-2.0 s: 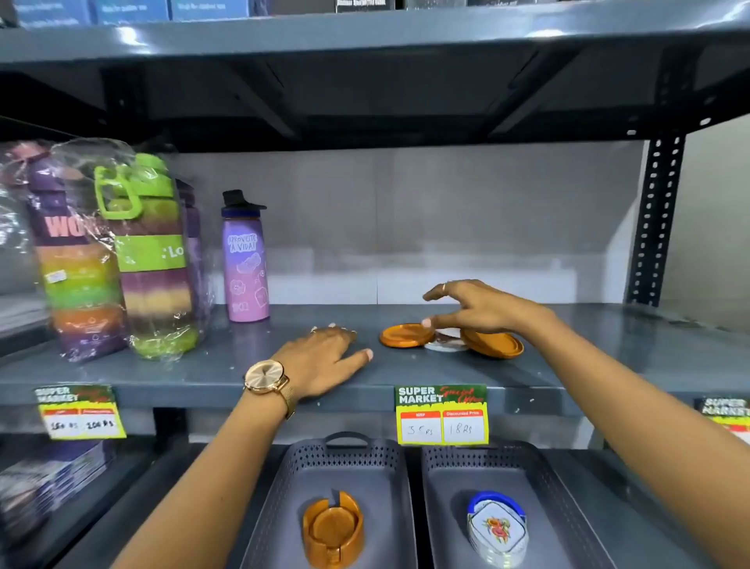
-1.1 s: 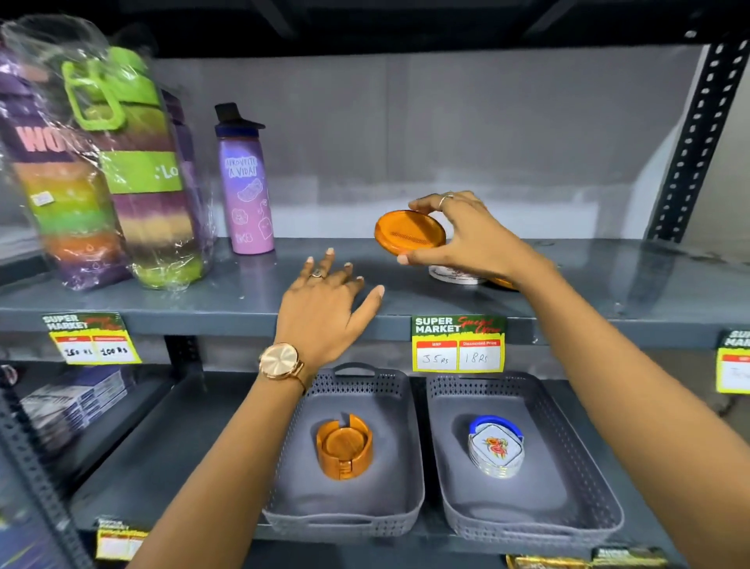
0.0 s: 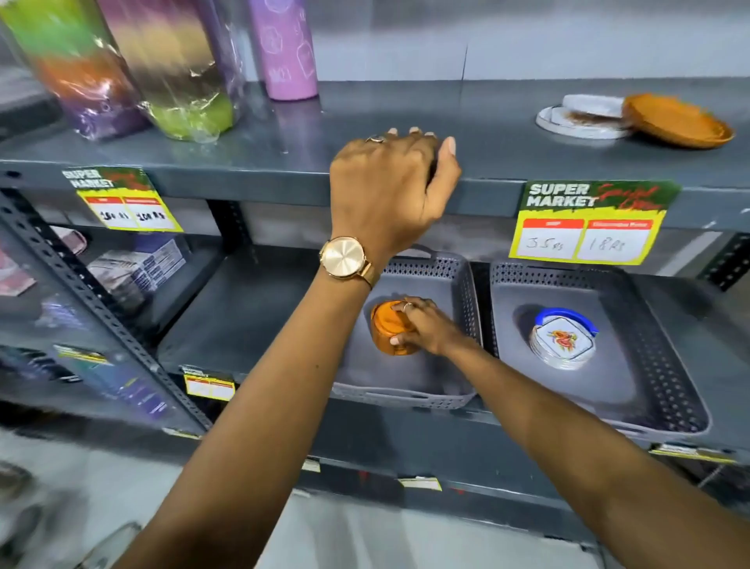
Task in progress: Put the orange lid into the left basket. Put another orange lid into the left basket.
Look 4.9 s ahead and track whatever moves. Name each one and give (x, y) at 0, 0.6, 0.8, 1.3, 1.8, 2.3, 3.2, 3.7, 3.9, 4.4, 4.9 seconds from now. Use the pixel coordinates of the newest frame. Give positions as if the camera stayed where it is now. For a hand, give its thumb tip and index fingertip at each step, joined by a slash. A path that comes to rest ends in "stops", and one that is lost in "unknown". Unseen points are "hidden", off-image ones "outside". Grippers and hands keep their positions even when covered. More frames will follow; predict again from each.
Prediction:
round orange lid: (677, 121) (677, 121) (677, 121) (677, 121) (677, 121) (702, 115) (715, 123) (438, 327) (418, 316) (397, 306) (395, 316)
left hand: (437, 135)/(415, 169) (436, 134)/(413, 178) (437, 133)/(414, 177) (439, 135)/(421, 173) (464, 134)/(439, 145) (482, 132)/(451, 148) (479, 135)/(447, 156) (432, 138)/(411, 137) (420, 135)/(394, 178) (414, 130)/(395, 173) (412, 132)/(393, 174)
right hand: (391, 338)/(397, 303) (398, 339)/(393, 304) (399, 338)/(393, 308) (404, 321)/(409, 275) (676, 99)/(658, 64) (635, 138)/(677, 89) (686, 147)/(747, 91) (439, 383)/(442, 294) (415, 358)/(425, 302) (398, 327)/(404, 297) (398, 338)/(401, 299)

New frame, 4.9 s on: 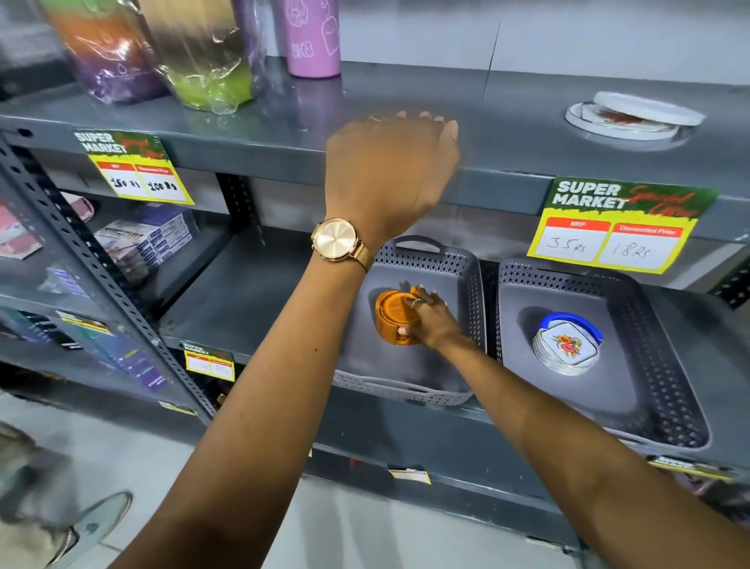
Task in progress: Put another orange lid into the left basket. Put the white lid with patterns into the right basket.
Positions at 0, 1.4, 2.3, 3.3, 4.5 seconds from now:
white floral patterned lid: (648, 109) (665, 100) outside (643, 352) (571, 345)
left hand: (439, 118)/(414, 162) (495, 134)/(489, 122) (492, 130)/(488, 122) (521, 131)/(476, 159) (491, 130)/(470, 174)
right hand: (402, 331)/(407, 292) (621, 113)/(636, 72) (652, 33)/outside (600, 414)/(658, 361) (562, 361)/(578, 351)

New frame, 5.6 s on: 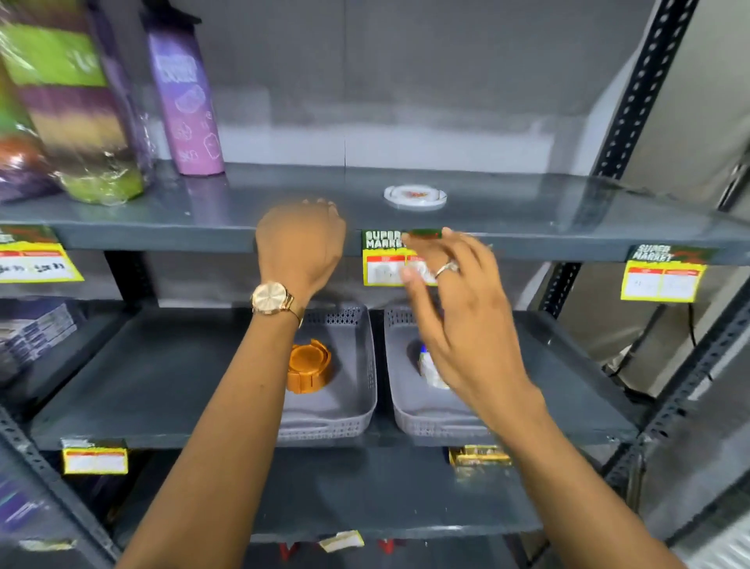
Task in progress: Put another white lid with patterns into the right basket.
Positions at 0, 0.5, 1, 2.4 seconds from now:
white floral patterned lid: (415, 196) (406, 193) (414, 179) (442, 362)
left hand: (324, 208)/(316, 238) (326, 206)/(321, 230) (325, 209)/(322, 238) (323, 205)/(323, 220)
right hand: (411, 265)/(408, 236) (393, 201)/(425, 181) (401, 187)/(438, 165) (429, 377)/(446, 368)

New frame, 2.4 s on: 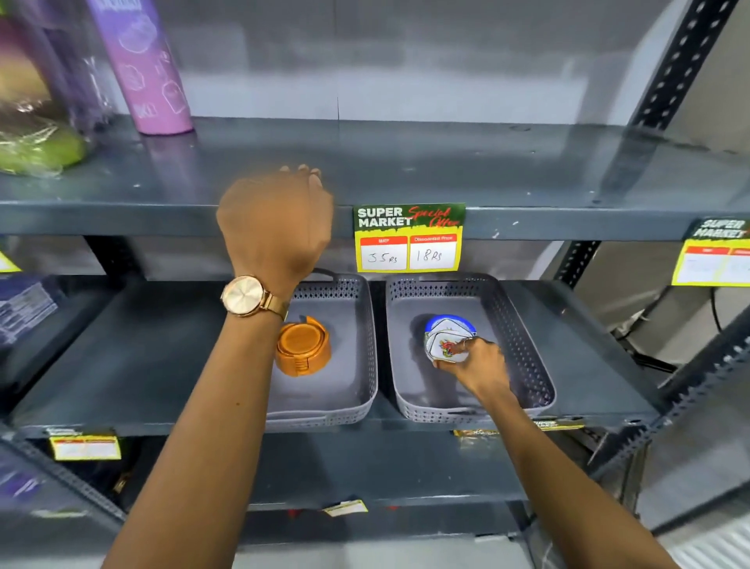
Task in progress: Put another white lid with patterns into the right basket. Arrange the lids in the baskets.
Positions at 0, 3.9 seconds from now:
left hand: (304, 174)/(306, 192) (310, 382)/(318, 310)
right hand: (434, 363)/(454, 351) (437, 386)/(441, 312)

